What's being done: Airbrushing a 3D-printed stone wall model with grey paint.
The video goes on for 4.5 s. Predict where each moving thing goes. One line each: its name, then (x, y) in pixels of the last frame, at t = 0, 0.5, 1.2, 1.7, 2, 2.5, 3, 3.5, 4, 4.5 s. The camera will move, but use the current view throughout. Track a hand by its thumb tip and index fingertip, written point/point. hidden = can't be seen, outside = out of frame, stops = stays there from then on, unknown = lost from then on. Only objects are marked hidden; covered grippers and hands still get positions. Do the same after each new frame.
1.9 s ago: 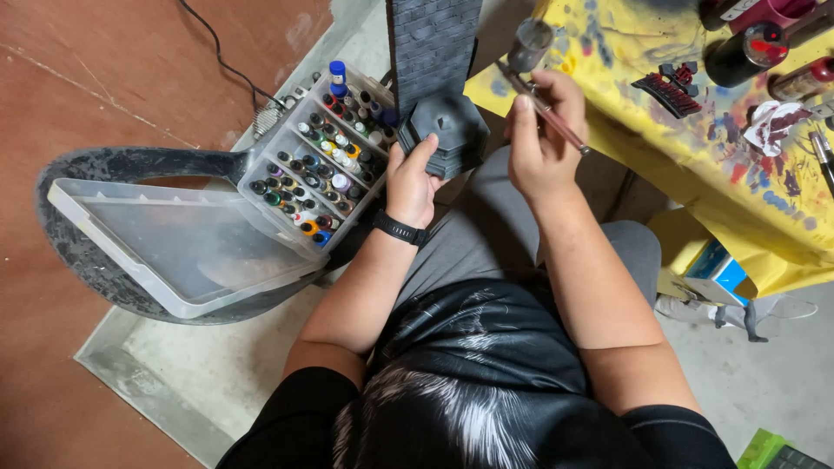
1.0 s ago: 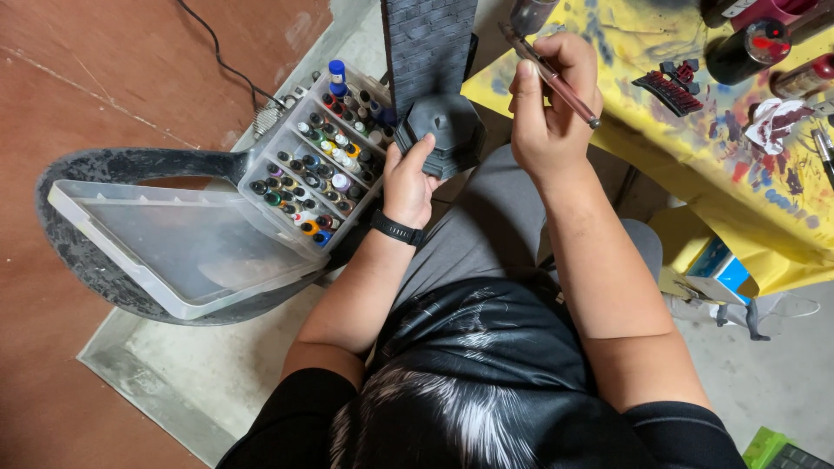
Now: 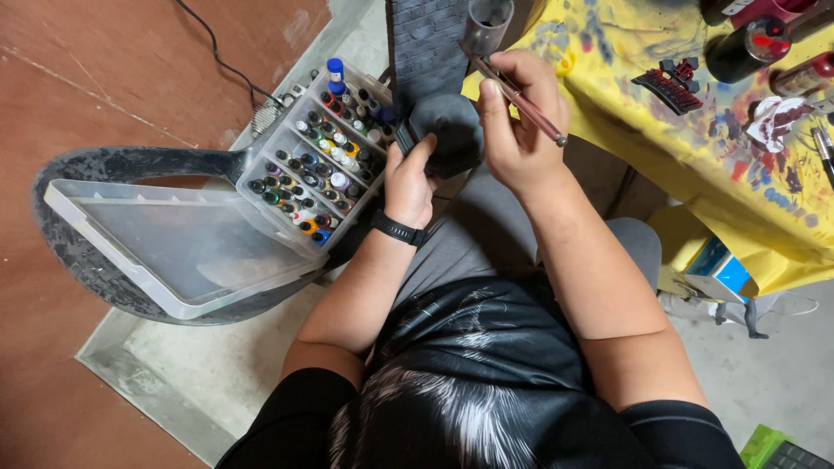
grey stone wall model with hexagonal base: (435, 72) (434, 72) (428, 72) stops
red-handled airbrush with paint cup: (506, 87) (501, 87) (534, 76) (497, 106) (493, 107) (484, 105) (483, 106) (496, 103) (491, 114) (474, 120)
right hand: (490, 84)/(493, 65) (485, 84)/(491, 79) (519, 72)/(529, 47) (481, 102)/(487, 83) (476, 104)/(481, 83) (469, 103)/(475, 88) (468, 105)/(476, 94) (482, 104)/(489, 82) (477, 109)/(482, 93) (461, 117)/(467, 105)

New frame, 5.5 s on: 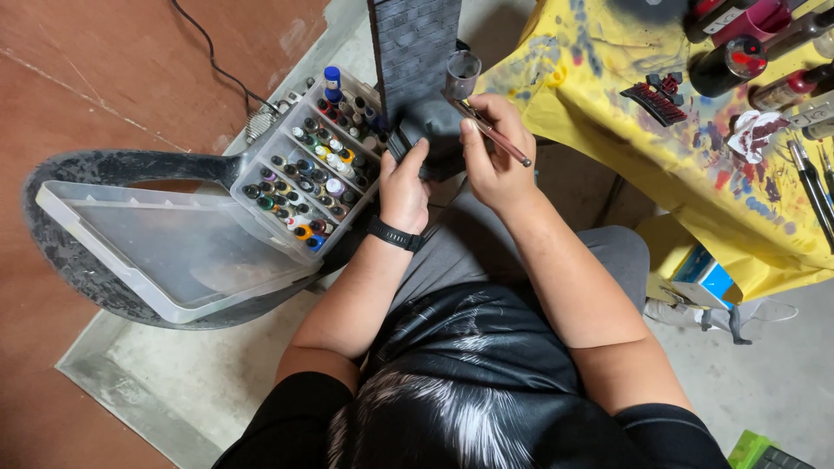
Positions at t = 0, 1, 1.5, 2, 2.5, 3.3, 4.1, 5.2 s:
grey stone wall model with hexagonal base: (418, 78) (419, 79) (420, 81) (414, 74) (408, 73) (442, 92) stops
red-handled airbrush with paint cup: (482, 124) (462, 136) (465, 135) (497, 118) (524, 111) (538, 100) (538, 94) (513, 105)
left hand: (428, 134)/(416, 139) (428, 132)/(418, 139) (427, 134)/(419, 141) (422, 137)/(413, 144) (412, 134)/(411, 137) (443, 148)/(442, 152) (446, 154)/(434, 162) (448, 150)/(440, 149)
right hand: (471, 119)/(474, 103) (450, 127)/(454, 111) (452, 131)/(459, 119) (490, 112)/(494, 94) (511, 106)/(517, 87) (522, 84)/(532, 65) (524, 80)/(534, 69) (500, 90)/(507, 73)

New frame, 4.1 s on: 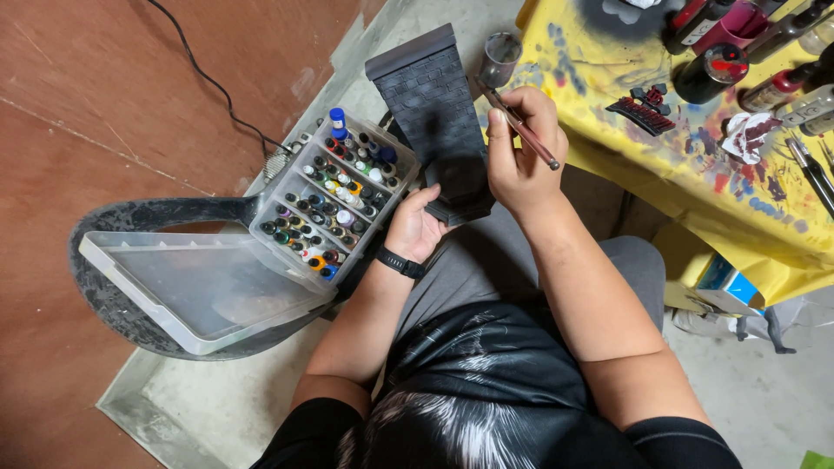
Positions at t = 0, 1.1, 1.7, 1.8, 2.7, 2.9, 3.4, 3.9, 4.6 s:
red-handled airbrush with paint cup: (513, 120) (490, 133) (492, 127) (492, 128) (550, 107) (550, 107) (547, 103) (544, 106) (538, 109)
right hand: (499, 109)/(507, 99) (476, 120)/(480, 105) (478, 120)/(487, 108) (478, 120)/(486, 109) (537, 103)/(546, 84) (536, 103)/(545, 86) (536, 98)/(546, 84) (531, 101)/(543, 90) (525, 104)/(536, 92)

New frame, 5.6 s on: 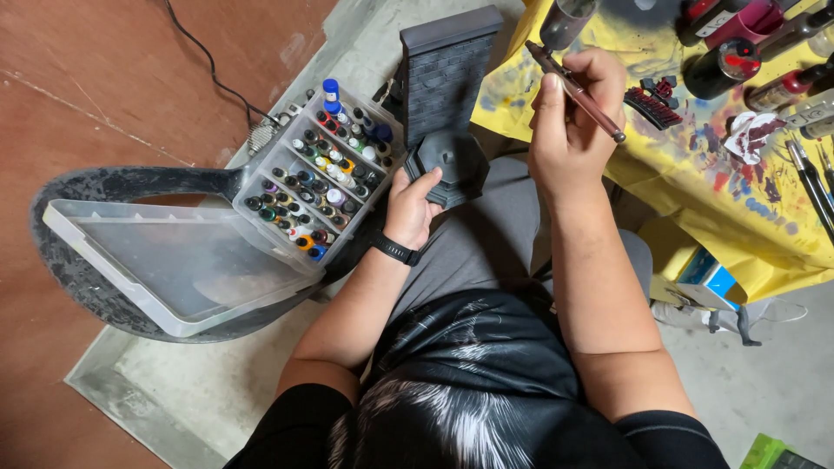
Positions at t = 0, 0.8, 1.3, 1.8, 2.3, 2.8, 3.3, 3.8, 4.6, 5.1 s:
red-handled airbrush with paint cup: (569, 86) (549, 97) (529, 104) (510, 113) (509, 117) (551, 88) (556, 88) (551, 89) (523, 108) (500, 115)
right hand: (556, 78)/(568, 65) (535, 89)/(546, 78) (514, 99)/(529, 88) (493, 109)/(507, 101) (493, 114)/(506, 98) (537, 82)/(547, 64) (542, 83)/(554, 72) (538, 86)/(550, 72) (507, 101)/(519, 92) (483, 114)/(498, 107)

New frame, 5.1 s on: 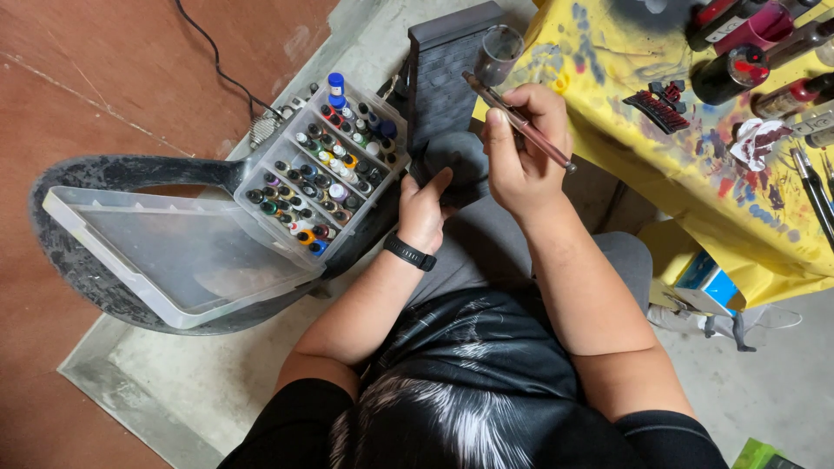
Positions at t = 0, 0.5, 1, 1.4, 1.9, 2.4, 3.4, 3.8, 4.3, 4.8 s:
grey stone wall model with hexagonal base: (447, 107) (441, 106) (439, 108) (440, 109) (440, 108) (441, 107) (416, 98) (417, 99) (418, 99) (412, 92)
red-handled airbrush with paint cup: (512, 115) (540, 104) (557, 95) (554, 94) (550, 97) (520, 116) (544, 125) (548, 122) (548, 120) (574, 121)
left hand: (449, 170)/(436, 163) (444, 168)/(430, 165) (443, 169)/(429, 168) (444, 169)/(431, 169) (444, 169)/(431, 167) (449, 161)/(429, 162) (405, 152)/(370, 141) (406, 154)/(368, 142) (408, 155)/(369, 142) (395, 140)/(377, 126)
right hand: (495, 113)/(510, 106) (524, 99)/(537, 76) (544, 90)/(554, 80) (541, 91)/(554, 82) (538, 94)/(551, 84) (506, 110)/(518, 96) (536, 111)/(543, 104) (542, 111)/(550, 102) (536, 107)/(545, 97) (560, 113)/(570, 94)

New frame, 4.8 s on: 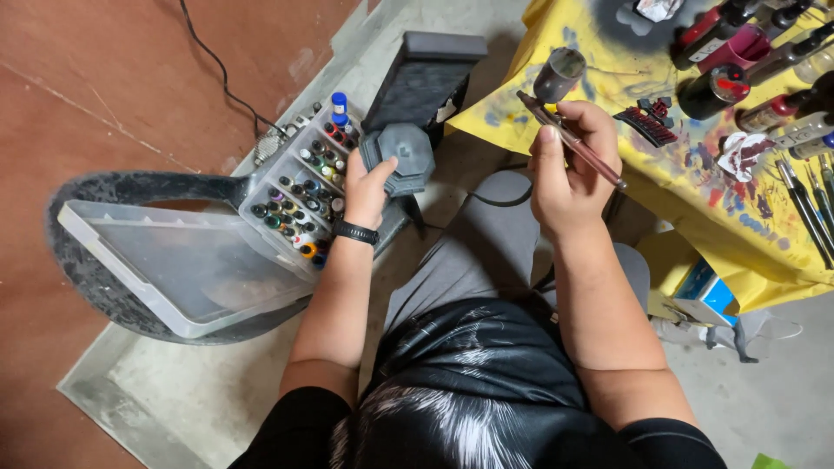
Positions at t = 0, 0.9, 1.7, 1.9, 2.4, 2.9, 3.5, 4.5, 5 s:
grey stone wall model with hexagonal base: (412, 109) (443, 134) (450, 161) (447, 161) stops
red-handled airbrush with paint cup: (564, 134) (522, 128) (566, 138) (559, 149) (549, 150) (552, 145) (547, 147) stops
left hand: (395, 155)/(378, 143) (432, 181)/(435, 193) (421, 206)/(436, 194) (418, 207)/(431, 189) stops
right hand: (551, 127)/(559, 109) (510, 112)/(513, 100) (551, 133)/(560, 116) (542, 140)/(551, 125) (535, 138)/(544, 129) (538, 134)/(547, 126) (532, 143)/(545, 133) stops

